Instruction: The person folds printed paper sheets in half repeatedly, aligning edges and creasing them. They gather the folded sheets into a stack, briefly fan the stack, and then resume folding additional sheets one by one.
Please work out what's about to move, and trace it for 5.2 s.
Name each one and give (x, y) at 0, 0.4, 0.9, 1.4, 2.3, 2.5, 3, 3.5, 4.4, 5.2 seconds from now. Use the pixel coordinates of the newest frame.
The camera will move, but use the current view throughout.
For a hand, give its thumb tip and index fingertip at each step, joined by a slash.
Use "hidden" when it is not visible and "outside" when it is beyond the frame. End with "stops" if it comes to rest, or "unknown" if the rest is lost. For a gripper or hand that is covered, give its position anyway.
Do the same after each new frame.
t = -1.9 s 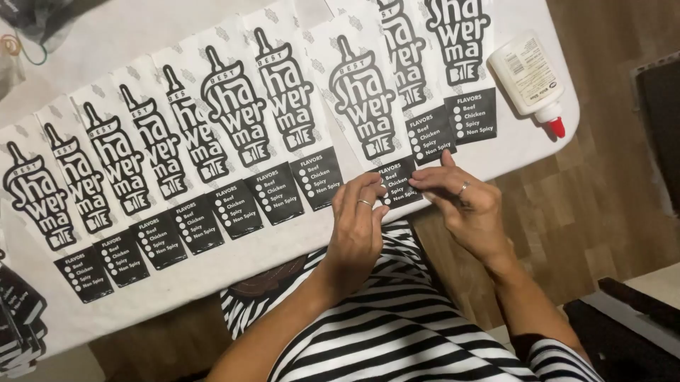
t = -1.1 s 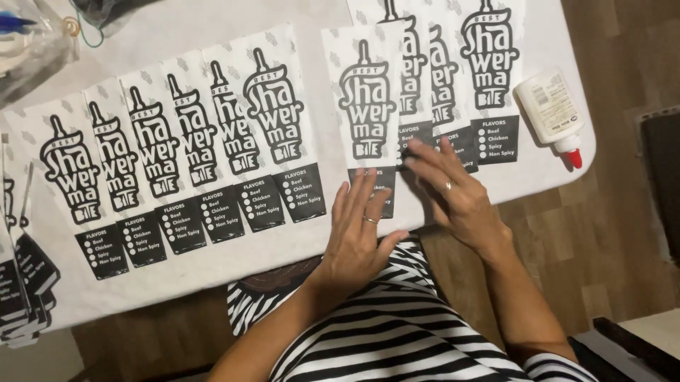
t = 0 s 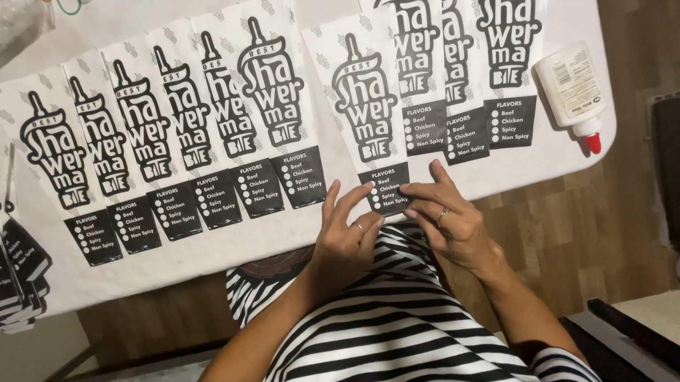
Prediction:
printed shawarma paper wrapper: (367, 119) (366, 121) (366, 121) (366, 122) (372, 71) (369, 80) stops
printed shawarma paper wrapper: (278, 108) (278, 108) (278, 108) (278, 108) (334, 111) (334, 118) (334, 131) stops
left hand: (384, 218)/(377, 222) (380, 213)/(373, 222) (377, 214)/(370, 211) (375, 211)/(371, 205) (371, 233)/(351, 198) (350, 232)/(342, 209) (349, 233)/(347, 233) (349, 228)/(347, 232) (365, 216)/(343, 213) (331, 226)/(326, 216)
right hand: (404, 209)/(407, 209) (400, 205)/(409, 209) (402, 204)/(407, 203) (402, 205)/(402, 201) (377, 189)/(366, 172) (359, 229)/(354, 212) (371, 230)/(369, 225) (368, 218)/(374, 221) (366, 216)/(367, 211) (359, 224)/(350, 214)

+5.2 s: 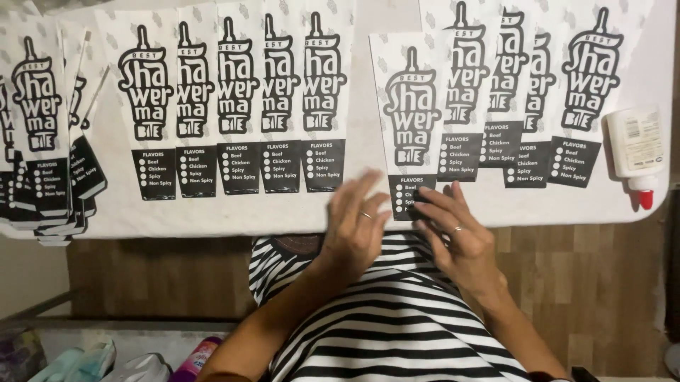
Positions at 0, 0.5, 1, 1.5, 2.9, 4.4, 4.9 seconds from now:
printed shawarma paper wrapper: (412, 127) (436, 81) stops
printed shawarma paper wrapper: (323, 98) (373, 113) (383, 130) (381, 129) (375, 134) (394, 89) (394, 89)
printed shawarma paper wrapper: (278, 101) (278, 101) (278, 101) (278, 101) (278, 101) (355, 131) (349, 135)
left hand: (392, 213)/(387, 204) (414, 235)/(395, 188) (380, 228)/(377, 218) (375, 219)/(370, 221) (372, 214)/(365, 208) (350, 232)/(346, 216) (345, 225)/(339, 223)
right hand: (417, 218)/(414, 206) (426, 185)/(420, 170) (395, 225)/(396, 218) (396, 218)/(400, 220) (391, 215)/(397, 211) (366, 229)/(362, 221) (369, 223)/(369, 224)

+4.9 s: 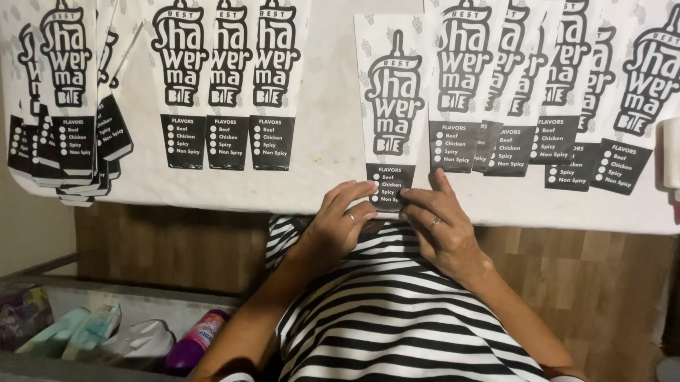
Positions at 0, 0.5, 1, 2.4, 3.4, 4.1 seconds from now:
printed shawarma paper wrapper: (394, 117) (394, 118) (393, 118) (419, 80) stops
printed shawarma paper wrapper: (272, 70) (272, 70) (272, 70) (353, 86) (371, 115) (372, 118)
left hand: (378, 211)/(372, 208) (377, 203)/(369, 210) (370, 200)/(371, 193) (407, 210)/(375, 163) (354, 214)/(353, 212) (356, 203)/(345, 203)
right hand: (405, 211)/(405, 212) (400, 208)/(408, 209) (399, 207)/(401, 198) (430, 171)/(422, 143) (378, 216)/(376, 215) (376, 205)/(385, 207)

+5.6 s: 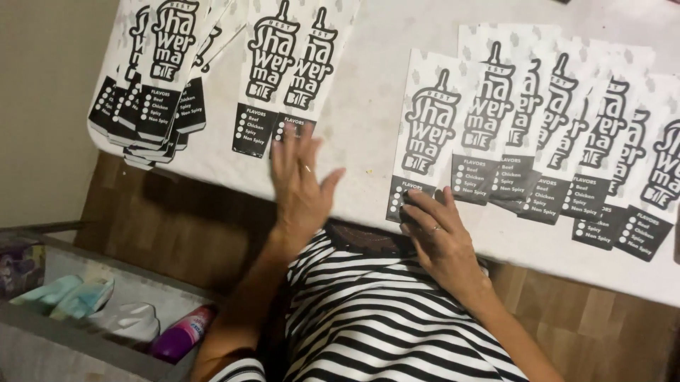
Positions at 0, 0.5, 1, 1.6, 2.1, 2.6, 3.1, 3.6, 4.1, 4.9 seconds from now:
printed shawarma paper wrapper: (427, 138) (461, 107) (472, 103) stops
printed shawarma paper wrapper: (307, 76) (409, 115) (411, 134) (413, 136) (413, 138) (412, 138) (414, 138) (414, 134) (446, 98) (446, 100)
printed shawarma paper wrapper: (268, 66) (268, 66) (268, 66) (268, 66) (268, 66) (268, 66) (268, 66) (265, 66) (393, 114) (389, 132)
left hand: (346, 167)/(319, 138) (418, 238)/(408, 179) (385, 222)/(385, 210) (384, 213)/(379, 214) (383, 215)/(374, 204) (404, 217)/(381, 195) (382, 209)/(376, 192) (313, 158)/(285, 129) (400, 232)/(389, 167) (361, 214)/(361, 212)
right hand: (404, 225)/(401, 210) (437, 206)/(431, 182) (399, 225)/(400, 215) (405, 218)/(409, 220) (401, 214)/(406, 211) (401, 216)/(405, 210) (393, 216)/(404, 209) (393, 218)/(386, 200) (404, 208)/(399, 184) (381, 219)/(385, 218)

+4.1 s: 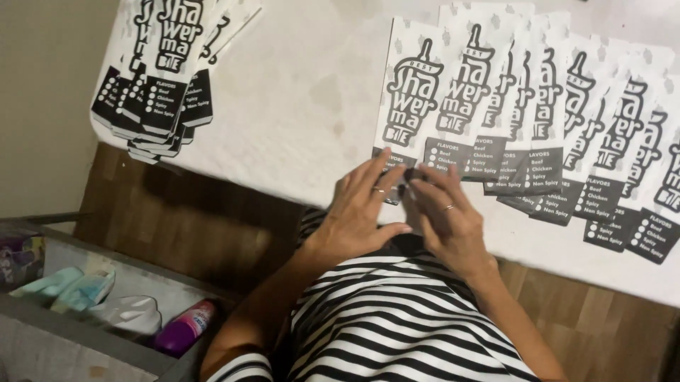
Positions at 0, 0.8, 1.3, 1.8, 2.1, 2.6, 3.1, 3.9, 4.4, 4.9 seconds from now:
printed shawarma paper wrapper: (407, 110) (403, 129) (401, 130) (401, 132) (401, 129) (403, 128) (406, 125) hidden hidden hidden
stack of printed shawarma wrappers: hidden hidden hidden hidden hidden hidden hidden (517, 113) (515, 116) (531, 123)
left hand: (412, 231)/(403, 165) (373, 213)/(374, 210) (371, 207)/(368, 211) (372, 209)/(364, 204) (369, 206)/(365, 199) (376, 201)/(364, 189) (376, 201)/(376, 189) (507, 187)/(476, 120) (541, 163)/(501, 105) (451, 250)/(450, 234)
right hand: (417, 207)/(413, 183) (393, 218)/(397, 217) (392, 212)/(398, 216) (386, 211)/(395, 210) (394, 211)/(399, 210) (393, 208)/(401, 204) (428, 215)/(415, 199) (502, 193)/(557, 147) (514, 152)/(571, 116) (447, 244)/(457, 232)

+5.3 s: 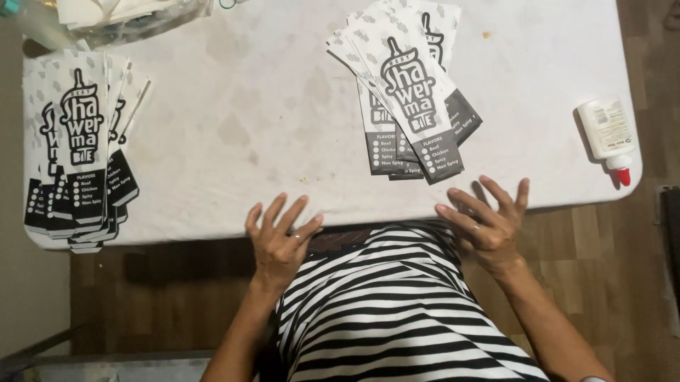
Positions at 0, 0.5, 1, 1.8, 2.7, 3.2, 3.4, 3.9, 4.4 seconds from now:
stack of printed shawarma wrappers: (410, 93) (410, 93) (394, 100) (357, 116) (387, 135) (393, 144) (395, 138) (399, 130) (400, 140)
left hand: (320, 223)/(321, 216) (314, 204)/(286, 212) (416, 145)/(376, 118) (360, 135)/(352, 124) (312, 136)/(302, 130) (337, 159)/(298, 101) (347, 158)/(310, 98) (361, 154)/(321, 93) (356, 158)/(322, 111)
right hand: (445, 222)/(437, 209) (505, 179)/(497, 181) (405, 116)/(438, 98) (430, 126)/(419, 119) (454, 152)/(484, 110) (493, 150)/(502, 127) (492, 159)/(521, 108) (524, 150)/(535, 123) (516, 147)/(515, 135)

